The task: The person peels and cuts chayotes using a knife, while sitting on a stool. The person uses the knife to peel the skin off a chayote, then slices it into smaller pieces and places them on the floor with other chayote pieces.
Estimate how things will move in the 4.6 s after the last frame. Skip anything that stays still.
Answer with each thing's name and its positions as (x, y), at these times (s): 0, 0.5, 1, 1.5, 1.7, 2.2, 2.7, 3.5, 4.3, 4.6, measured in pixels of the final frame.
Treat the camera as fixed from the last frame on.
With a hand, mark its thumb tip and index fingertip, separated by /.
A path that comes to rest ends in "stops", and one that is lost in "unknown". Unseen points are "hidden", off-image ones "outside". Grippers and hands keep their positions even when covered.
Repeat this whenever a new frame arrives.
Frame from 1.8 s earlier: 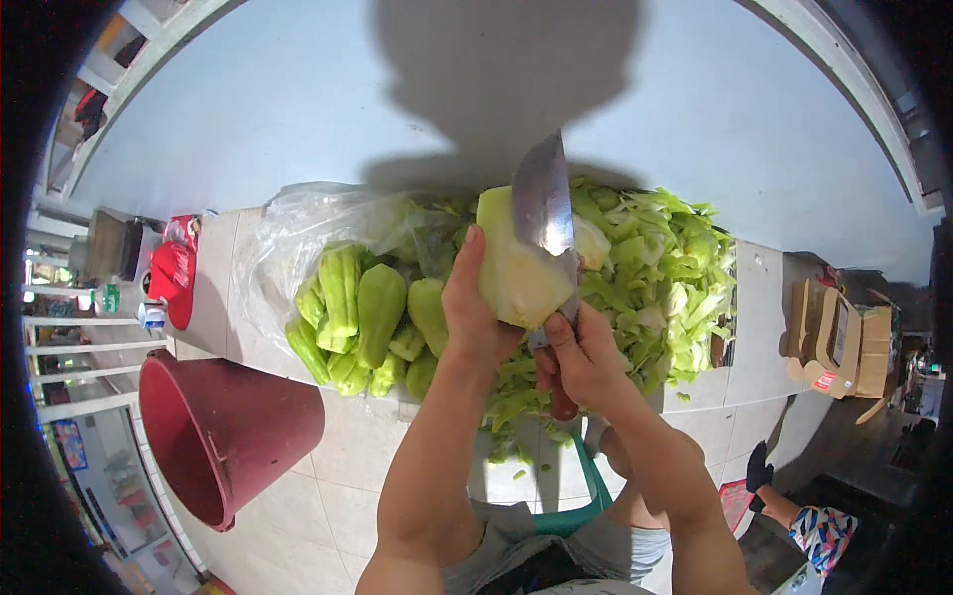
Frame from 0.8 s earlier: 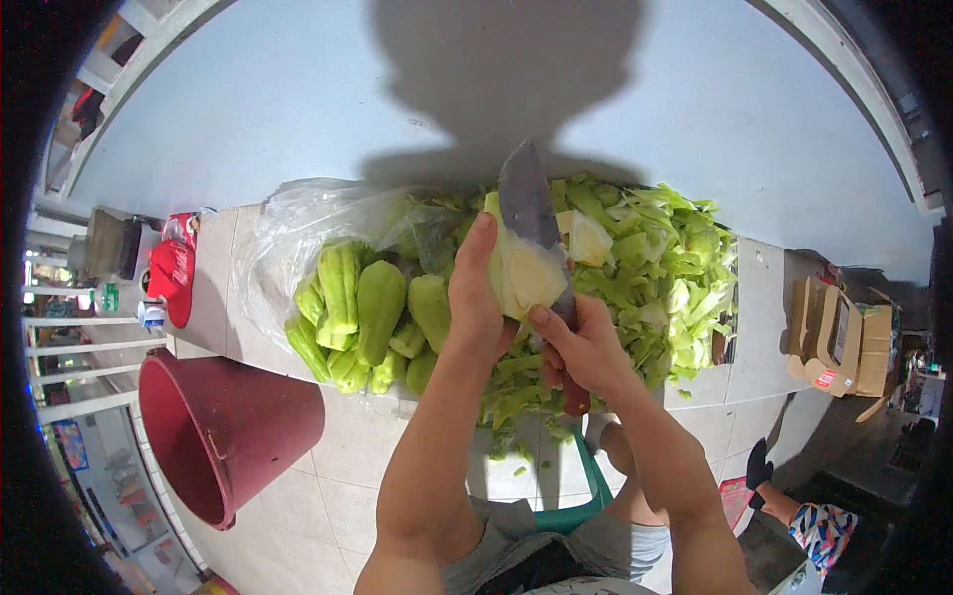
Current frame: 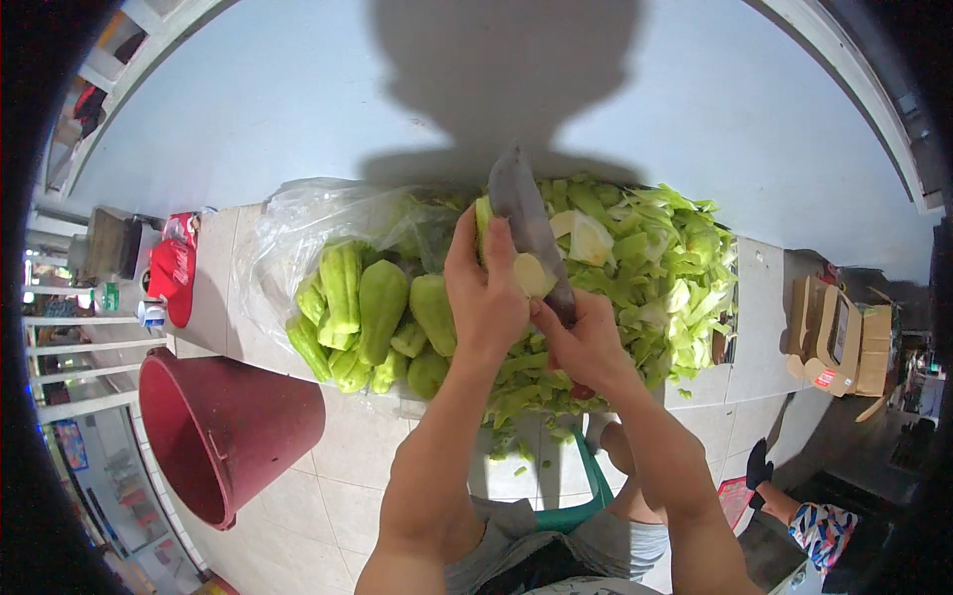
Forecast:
large kitchen knife: (532, 241) (531, 238) (529, 240) (464, 298) (464, 297) (476, 287) (482, 270) (530, 243) (665, 198) (582, 256)
peeled chayote half: (509, 256) (504, 253) (451, 243) (439, 236) (439, 236) (460, 236) (495, 240) (498, 249) (503, 251) (488, 245)
left hand: (498, 219)/(494, 208) (505, 222)/(478, 201) (392, 228)/(422, 198) (374, 237)/(402, 201) (373, 237)/(402, 197) (408, 237)/(423, 199) (440, 240)/(455, 199) (470, 219)/(495, 194) (461, 214)/(510, 206) (436, 222)/(474, 200)
right hand: (530, 307)/(535, 305) (536, 303)/(542, 300) (551, 303)/(565, 280) (532, 344)/(529, 310) (533, 345)/(528, 311) (530, 341)/(532, 313) (532, 331)/(536, 311) (560, 311)/(548, 259) (639, 251)/(639, 240) (578, 290)/(589, 268)

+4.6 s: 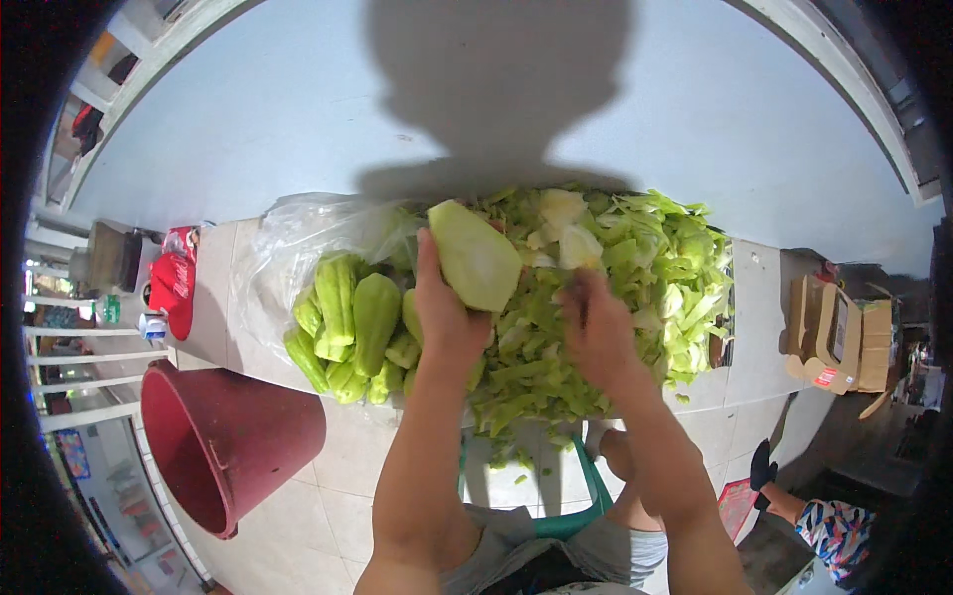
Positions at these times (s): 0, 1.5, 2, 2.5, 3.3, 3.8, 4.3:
large kitchen knife: (570, 265) (459, 290) (450, 299) (456, 284) (521, 261) (520, 253) (525, 250)
peeled chayote half: (475, 257) (463, 258) (444, 258) (473, 262) (456, 264) (479, 276) (485, 280)
left hand: (423, 236)/(460, 212) (399, 246)/(452, 211) (385, 251)/(434, 219) (432, 256)/(462, 232) (395, 222)/(456, 211) (429, 233)/(487, 223) (438, 235)/(495, 225)
right hand: (567, 298)/(578, 277) (519, 348)/(524, 330) (518, 351)/(523, 334) (516, 340)/(518, 316) (543, 319)/(554, 322) (529, 316)/(541, 314) (522, 320)/(536, 310)

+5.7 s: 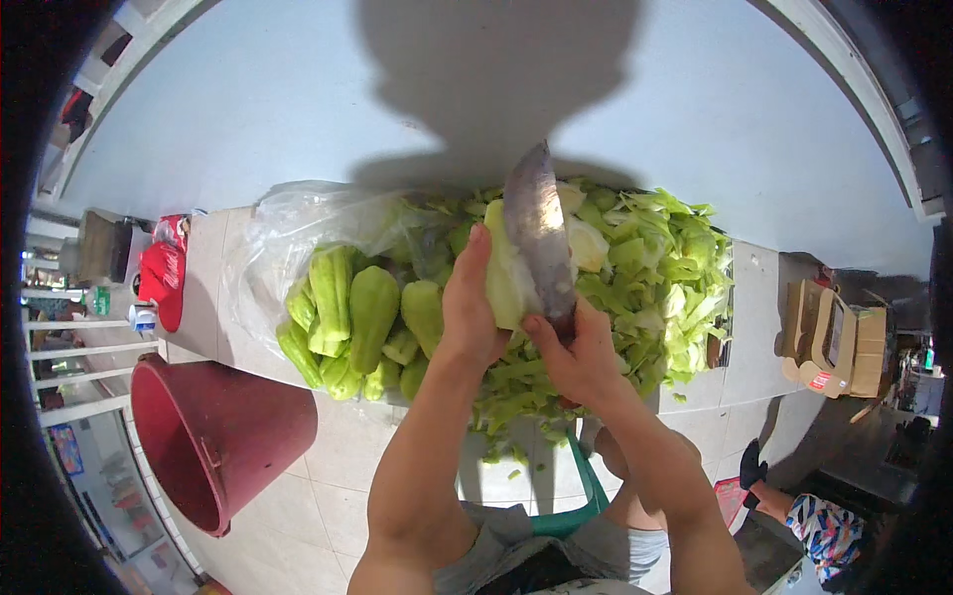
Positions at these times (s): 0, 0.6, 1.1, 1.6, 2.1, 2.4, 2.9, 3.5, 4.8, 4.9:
large kitchen knife: (542, 245) (537, 245) (537, 245) (523, 300) (464, 283) (458, 281) (460, 272) (474, 268) (526, 255) (525, 255)
peeled chayote half: (505, 268) (503, 267) (496, 241) (446, 244) (453, 239) (453, 238) (474, 245) (482, 248) (464, 247) (463, 248)
left hand: (463, 227)/(524, 224) (470, 226)/(519, 220) (498, 231)/(499, 215) (389, 232)/(423, 197) (402, 235)/(433, 197) (411, 233)/(442, 202) (432, 240)/(453, 209) (437, 233)/(467, 211) (411, 213)/(465, 191) (409, 215)/(465, 187)
right hand: (529, 319)/(539, 305) (527, 314)/(535, 303) (532, 306)/(542, 303) (535, 336)/(545, 320) (533, 349)/(533, 336) (527, 347)/(528, 333) (525, 345)/(526, 327) (526, 335)/(528, 308) (548, 310)/(555, 317) (542, 314)/(548, 320)

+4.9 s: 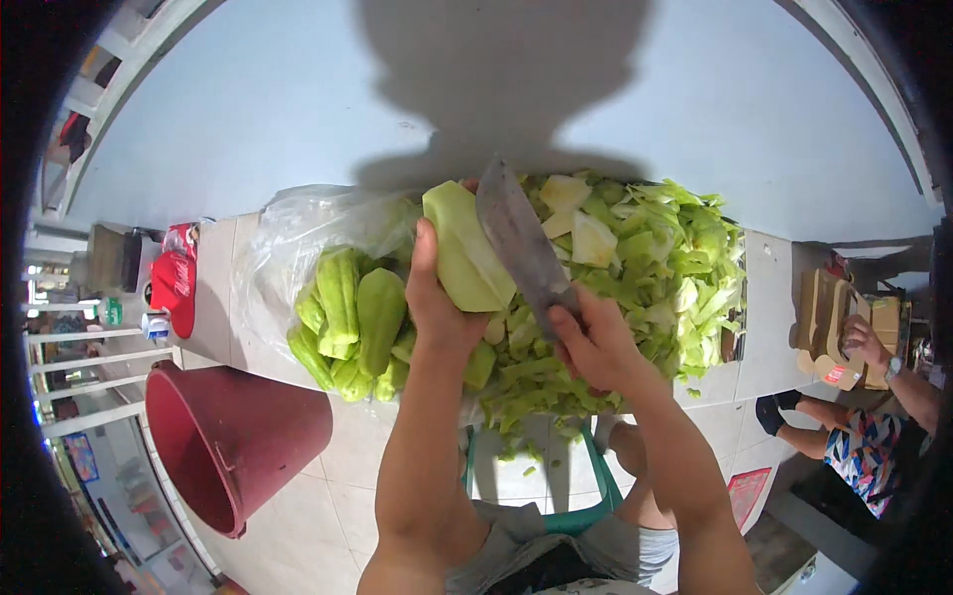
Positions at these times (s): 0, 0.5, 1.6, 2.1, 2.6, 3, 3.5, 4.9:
large kitchen knife: (530, 253) (529, 244) (575, 232) (572, 239) (580, 235) (620, 236) (627, 250) (581, 256)
peeled chayote half: (465, 248) (495, 265) (469, 249) (470, 246) (336, 278) (177, 456) hidden hidden
left hand: (407, 218)/(465, 186) (451, 230)/(521, 217) (412, 220)/(462, 197) (426, 228)/(461, 214) (326, 279)/(345, 249) (188, 468)/(185, 449) (295, 395)/(295, 369) (399, 337)/(356, 312)
right hand: (549, 312)/(556, 319) (533, 316)/(536, 324) (573, 289)/(588, 286) (572, 301)/(592, 304) (582, 302)/(600, 296) (609, 300)/(623, 286) (615, 302)/(627, 293) (585, 319)/(600, 309)

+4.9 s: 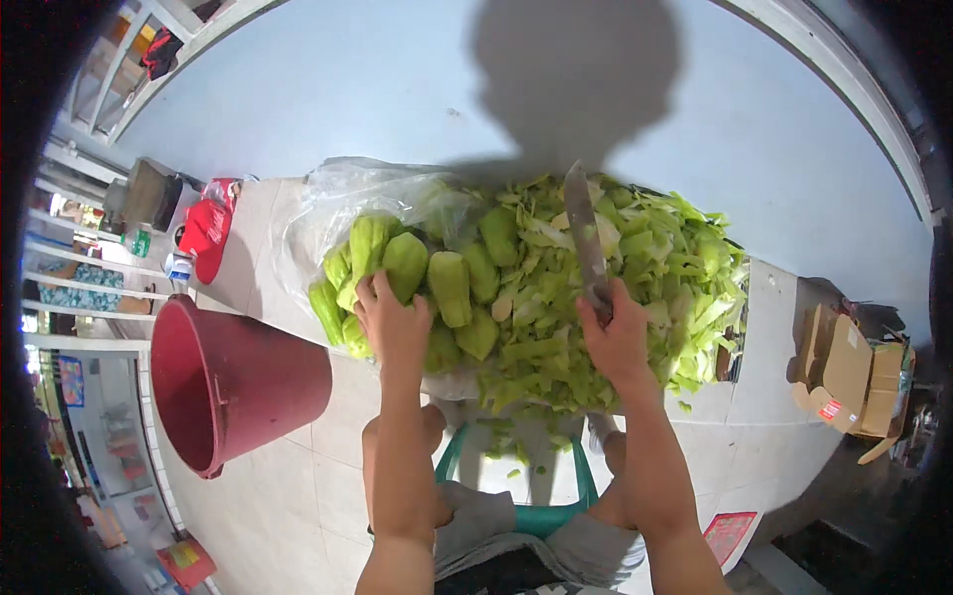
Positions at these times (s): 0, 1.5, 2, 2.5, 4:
large kitchen knife: (587, 245) (555, 264) (482, 322) (486, 317) (511, 307)
whole green chayote: (402, 271) (488, 275) (516, 276) stops
left hand: (414, 300)/(380, 269) (469, 246)/(505, 243) (490, 247)/(517, 252) (494, 256)/(523, 259) (490, 249)/(523, 248)
right hand: (584, 301)/(599, 296) (566, 300)/(591, 295) (548, 314)/(557, 312) (557, 311)/(563, 312) (560, 310)/(578, 307)

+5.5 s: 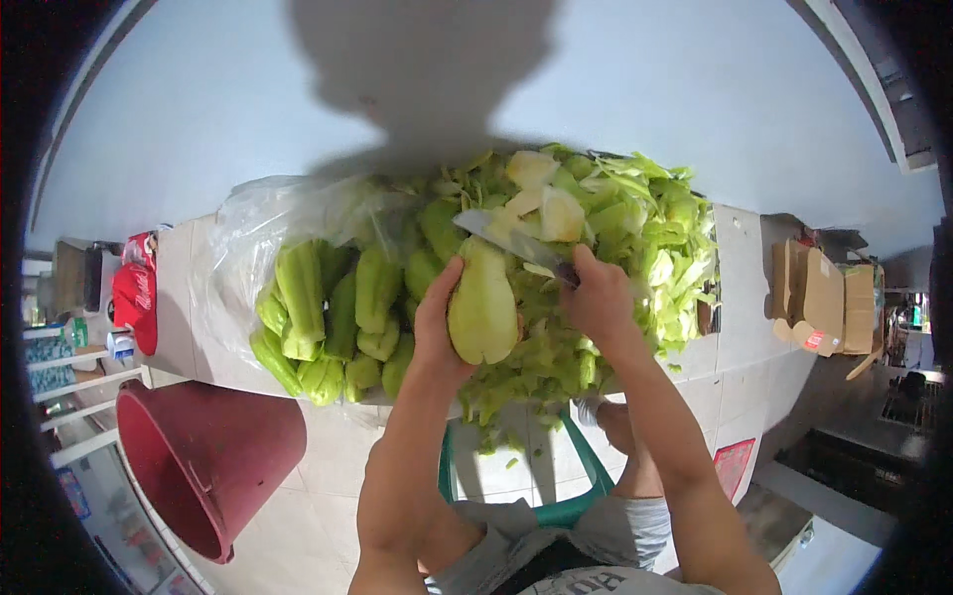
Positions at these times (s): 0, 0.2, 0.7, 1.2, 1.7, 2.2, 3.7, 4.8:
large kitchen knife: (521, 247) (522, 250) (462, 356) (472, 332) (482, 304) (491, 280) (474, 308) (497, 271)
whole green chayote: (481, 302) (468, 282) (472, 286) (465, 284) (470, 293) (468, 301) (445, 282) (478, 307)
left hand: (447, 266)/(490, 263) (423, 251)/(469, 242) (432, 256)/(475, 254) (421, 257)/(463, 249) (430, 260)/(471, 251) (426, 273)/(470, 255) (404, 261)/(448, 243) (442, 278)/(475, 259)
right hand: (561, 285)/(576, 272) (560, 283)/(576, 273) (531, 323)/(543, 321) (531, 308)/(549, 304) (526, 309)/(547, 297) (542, 295)/(557, 284) (538, 303)/(550, 299) (545, 295)/(559, 282)

